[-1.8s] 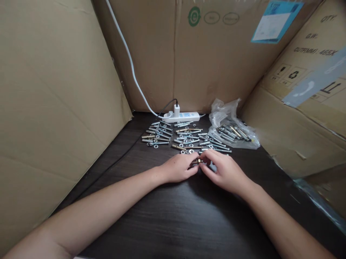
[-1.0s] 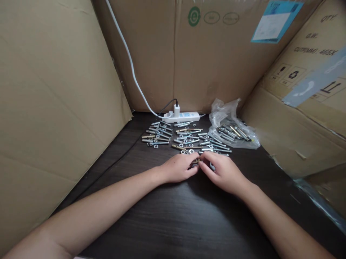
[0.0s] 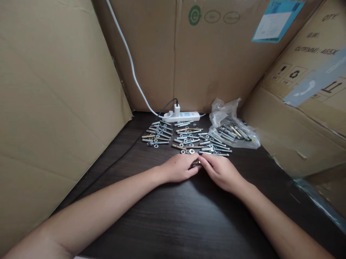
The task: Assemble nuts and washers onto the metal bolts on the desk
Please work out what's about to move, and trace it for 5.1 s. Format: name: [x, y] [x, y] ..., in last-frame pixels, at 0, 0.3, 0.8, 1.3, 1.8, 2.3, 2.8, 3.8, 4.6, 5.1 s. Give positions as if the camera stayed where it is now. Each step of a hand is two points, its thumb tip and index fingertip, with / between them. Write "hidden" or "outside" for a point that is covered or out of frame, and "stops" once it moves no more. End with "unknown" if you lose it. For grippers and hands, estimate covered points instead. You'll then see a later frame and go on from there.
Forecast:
gold sleeve bolt with nut: [195, 163] [195, 163] [195, 164] [195, 162] [195, 163] [196, 162] [198, 160] [200, 161] [202, 158] [201, 148]
left hand: [200, 168]/[198, 168] [199, 168]/[198, 166] [200, 168]/[198, 167] [201, 167]/[198, 162] [200, 167]/[197, 162] [200, 167]/[198, 163] [200, 164]/[199, 167] [200, 165]/[199, 167] [200, 165]/[198, 166] [197, 156]/[196, 159]
right hand: [200, 160]/[206, 169] [201, 163]/[206, 170] [199, 161]/[206, 169] [200, 161]/[202, 166] [199, 160]/[205, 169] [199, 161]/[205, 170] [203, 159]/[209, 168] [201, 156]/[211, 170] [209, 154]/[218, 166] [205, 154]/[204, 155]

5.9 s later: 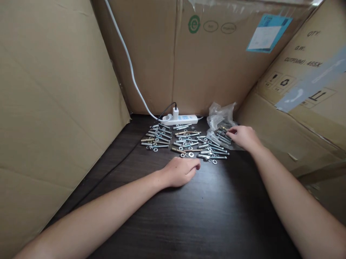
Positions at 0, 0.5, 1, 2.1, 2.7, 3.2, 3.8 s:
left hand: [195, 169]/[198, 171] [195, 170]/[199, 172] [178, 154]/[182, 154] [175, 152]/[178, 150] [175, 149]/[177, 147] [176, 147]/[179, 145] [179, 151]/[182, 149]
right hand: [228, 134]/[228, 133] [231, 134]/[228, 133] [202, 151]/[198, 151] [195, 152]/[193, 150] [195, 151]/[193, 150] [197, 150]/[194, 148] [199, 149]/[194, 148]

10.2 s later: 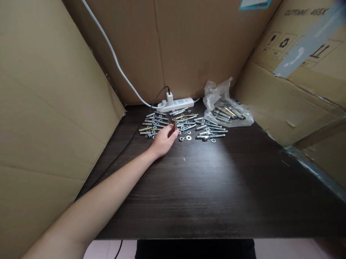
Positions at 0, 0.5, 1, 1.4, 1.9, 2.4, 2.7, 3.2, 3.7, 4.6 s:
silver flat washer: [189, 137] [189, 137] [189, 137] [188, 138] [186, 137] [180, 137] stops
left hand: [178, 131]/[179, 133] [178, 131]/[179, 133] [177, 130]/[178, 132] [176, 129]/[177, 131] [175, 129]/[176, 131] [178, 130]/[178, 132] [179, 131]/[179, 134] [177, 130]/[174, 120] [178, 141]/[176, 119] [179, 141]/[178, 120]

